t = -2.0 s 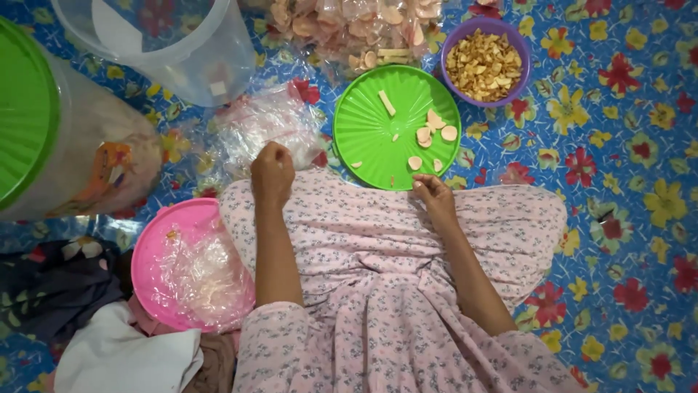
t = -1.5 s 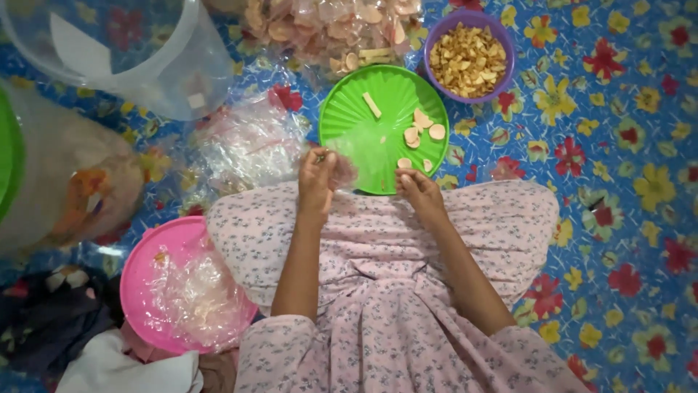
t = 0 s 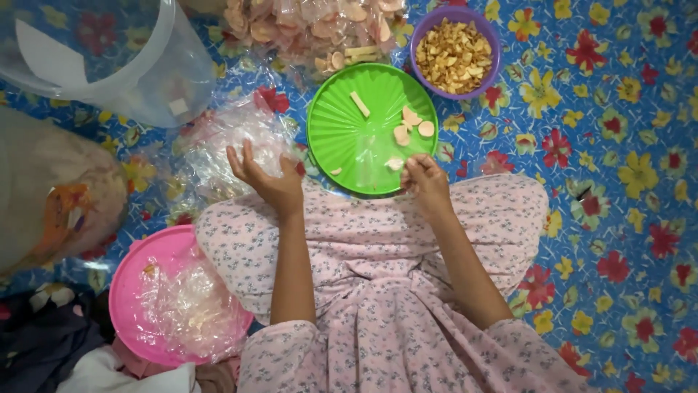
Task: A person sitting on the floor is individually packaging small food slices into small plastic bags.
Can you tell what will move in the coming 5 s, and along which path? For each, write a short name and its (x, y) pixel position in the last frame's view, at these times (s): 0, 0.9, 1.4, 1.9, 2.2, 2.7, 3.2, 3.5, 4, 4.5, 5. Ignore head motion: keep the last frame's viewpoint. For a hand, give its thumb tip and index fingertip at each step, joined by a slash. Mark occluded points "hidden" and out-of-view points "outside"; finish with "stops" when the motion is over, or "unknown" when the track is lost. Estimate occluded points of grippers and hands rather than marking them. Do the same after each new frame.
small clear plastic bag: (377, 159) (353, 190) (359, 182) (360, 173) (359, 171) (366, 173) (366, 188) (371, 187) (365, 194) (367, 184) (377, 182)
left hand: (284, 156)/(248, 140) (328, 171)/(322, 173) (330, 169)/(325, 171) (333, 161)/(329, 164) (331, 160)/(327, 162) (359, 177)/(356, 171) (364, 187)/(365, 185) (359, 189)/(355, 188) (362, 192)/(359, 188) (352, 182)/(335, 145) (370, 199)/(366, 180)
right hand: (411, 161)/(411, 163) (358, 206)/(359, 195) (378, 185)/(380, 188) (370, 188)/(374, 178) (371, 184)/(370, 178) (373, 185)/(375, 183) (369, 195)/(371, 194) (381, 187)/(387, 187) (378, 198)/(367, 192) (389, 196)/(385, 194) (383, 198)/(375, 186)

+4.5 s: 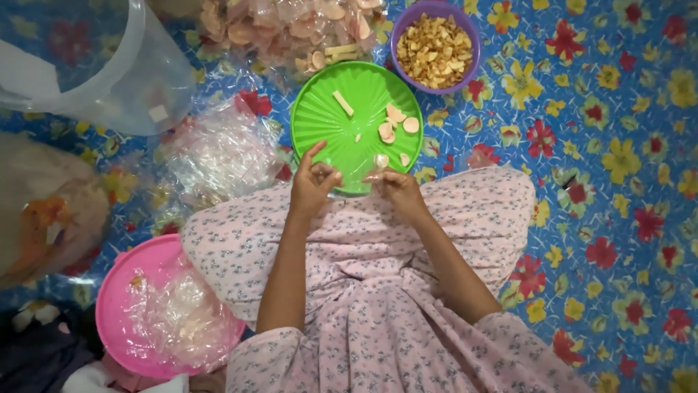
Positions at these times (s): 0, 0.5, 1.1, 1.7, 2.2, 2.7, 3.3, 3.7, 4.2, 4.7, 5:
small clear plastic bag: (354, 178) (364, 176) (340, 147) (344, 151) (350, 159) (354, 168) (355, 175) (355, 172) (353, 163) stops
round pale pink slice: (385, 130) (385, 130) (385, 130) (377, 136) (373, 150) (367, 166) (363, 174) (356, 174) (349, 167) (346, 166) (342, 168)
left hand: (338, 177)/(319, 139) (358, 193)/(352, 174) (335, 156)/(330, 147) (340, 162)/(335, 153) (346, 168)/(342, 159) (349, 177)/(346, 169) (351, 186)/(347, 175) (353, 181)/(348, 168) (353, 174)/(346, 154) stops
right hand: (377, 189)/(373, 187) (371, 191)/(362, 180) (398, 141)/(395, 130) (376, 147)/(380, 139) (371, 157)/(374, 149) (373, 169)/(373, 160) (367, 178)/(369, 168) (371, 165)/(365, 168) (362, 168)/(361, 163) stops

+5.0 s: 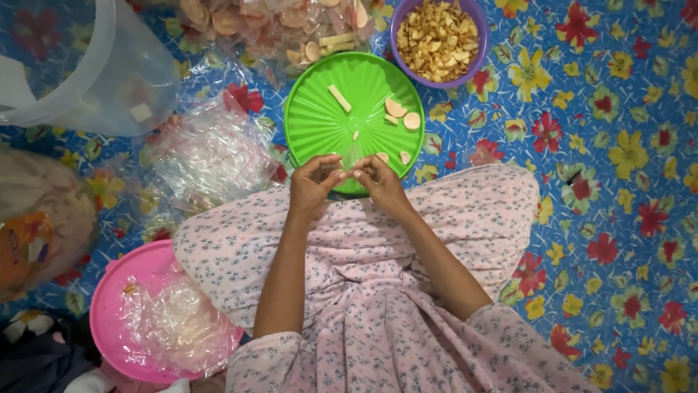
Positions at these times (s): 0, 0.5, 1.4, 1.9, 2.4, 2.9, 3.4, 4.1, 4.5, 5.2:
small clear plastic bag: (348, 167) (345, 175) (332, 174) (338, 170) (346, 171) (351, 175) (348, 149) (344, 155) (343, 161) (348, 170)
round pale pink slice: (338, 175) (332, 181) (322, 181) (326, 178) (335, 179) (340, 181) (340, 159) (335, 166) (331, 169) (341, 179)
round pale pink slice: hidden hidden hidden hidden (367, 174) (362, 173) (363, 145) (355, 152) (357, 161) (357, 164)
left hand: (349, 175)/(341, 156) (345, 186)/(338, 159) (335, 182)/(322, 158) (339, 182)/(328, 159) (346, 182)/(339, 159) (351, 185)/(347, 162) (351, 157)/(344, 138) (351, 166)/(340, 147) (348, 170)/(338, 151) (357, 180)/(349, 158)
right hand: (354, 174)/(354, 166) (359, 186)/(357, 174) (359, 176)/(355, 164) (361, 182)/(363, 177) (365, 171)/(371, 167) (364, 172)/(368, 166) (368, 145)/(373, 138) (363, 153)/(367, 147) (365, 161)/(368, 154) (358, 166)/(367, 155)

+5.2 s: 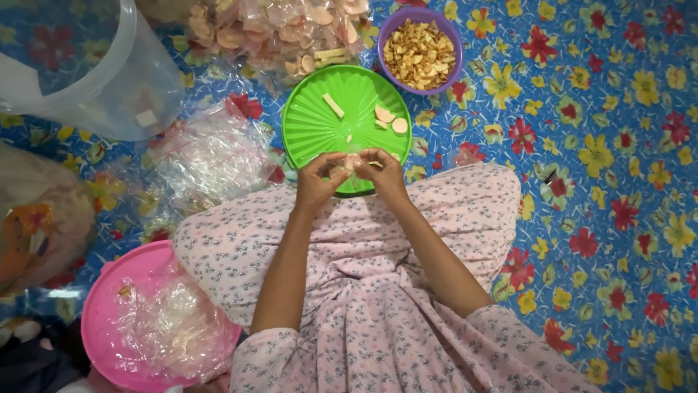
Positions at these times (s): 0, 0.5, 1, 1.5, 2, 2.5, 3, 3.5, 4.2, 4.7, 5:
small clear plastic bag: (345, 166) (344, 161) (338, 156) (336, 150) (305, 136) (302, 138) (304, 142) (319, 145) (342, 149) (344, 151) (343, 155)
round pale pink slice: (338, 174) (341, 168) (333, 161) (330, 158) (298, 142) (295, 144) (298, 150) (313, 152) (335, 155) stops
round pale pink slice: (352, 162) (352, 158) (343, 156) (337, 151) (300, 138) (295, 141) (299, 148) (314, 150) (336, 152) (340, 153) (336, 157)
small pale slice fragment: hidden hidden hidden hidden (314, 170) (314, 170) (316, 168) (341, 177) (357, 154) (355, 154) (349, 160)
left hand: (353, 174)/(346, 153) (338, 160)/(331, 137) (344, 164)/(304, 124) (343, 154)/(328, 133) (305, 141)/(288, 132) (300, 144)/(283, 135) (305, 149)/(287, 140) (320, 153)/(305, 142) (344, 154)/(333, 141) (345, 158)/(334, 143) (351, 166)/(336, 144)
right hand: (354, 162)/(361, 153) (362, 158)/(367, 155) (350, 161)/(356, 150) (352, 151)/(354, 138) (341, 157)/(342, 151) (340, 159)/(341, 160) (321, 177)/(315, 169) (337, 182)/(337, 177) (354, 157)/(355, 151) stops

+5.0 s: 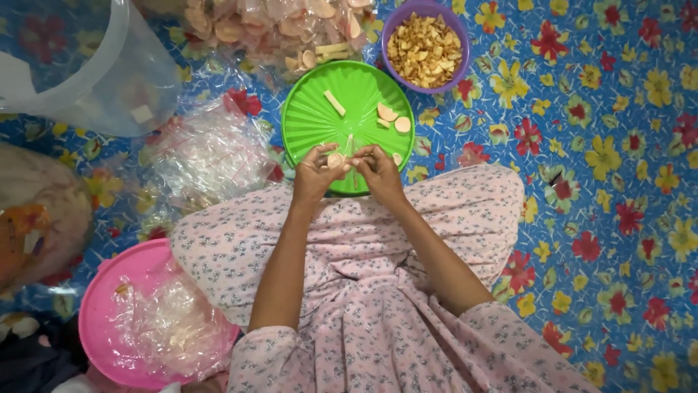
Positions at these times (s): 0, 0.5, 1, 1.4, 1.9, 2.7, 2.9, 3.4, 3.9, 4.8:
small clear plastic bag: (342, 157) (320, 153) (320, 151) (325, 150) (328, 150) (335, 157) (338, 159) (340, 166) (350, 163) (345, 169)
round pale pink slice: (335, 159) (310, 154) (310, 153) (316, 150) (318, 151) (325, 159) (330, 161) (332, 168) (346, 162) hidden
round pale pink slice: (402, 124) (402, 124) (402, 124) (400, 122) (394, 134) (356, 156) (351, 160) (345, 163) (357, 159) (348, 168)
left hand: (350, 168)/(336, 145) (322, 157)/(306, 140) (324, 155)/(308, 138) (331, 155)/(315, 137) (332, 155)/(318, 138) (339, 165)/(326, 145) (345, 169)/(331, 147) (352, 176)/(336, 149) (336, 161)/(334, 155) (347, 168)/(343, 160)
right hand: (351, 160)/(354, 152) (371, 160)/(373, 152) (402, 144)/(402, 137) (401, 125)/(403, 113) (397, 137)/(401, 129) (357, 160)/(367, 154) (352, 163)/(361, 156) (353, 162)/(360, 156) (368, 154)/(373, 149) (351, 168)/(350, 159)

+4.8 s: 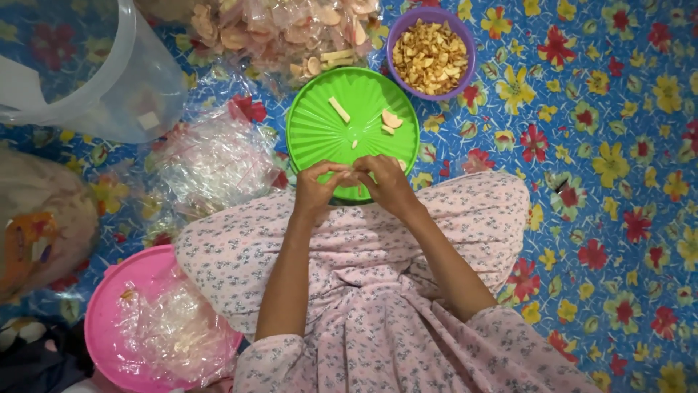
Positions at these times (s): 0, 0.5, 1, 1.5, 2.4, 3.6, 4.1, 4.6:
small clear plastic bag: (349, 178) (351, 187) (350, 192) (349, 197) (351, 179) hidden hidden hidden
round pale pink slice: (352, 177) (353, 187) (354, 194) (351, 198) (353, 179) hidden hidden hidden
left hand: (351, 178)/(348, 170) (347, 181)/(345, 175) (353, 189)/(351, 184) (350, 190)/(351, 189) (343, 175)/(340, 167) (217, 119)/(217, 117) (238, 157)/(233, 148) (275, 183)/(263, 180)
right hand: (355, 177)/(354, 168) (361, 181)/(363, 170) (358, 188)/(363, 183) (361, 190)/(369, 189) (381, 175)/(380, 168) (372, 179)/(370, 174) (370, 184)/(368, 180) (371, 186)/(370, 184)

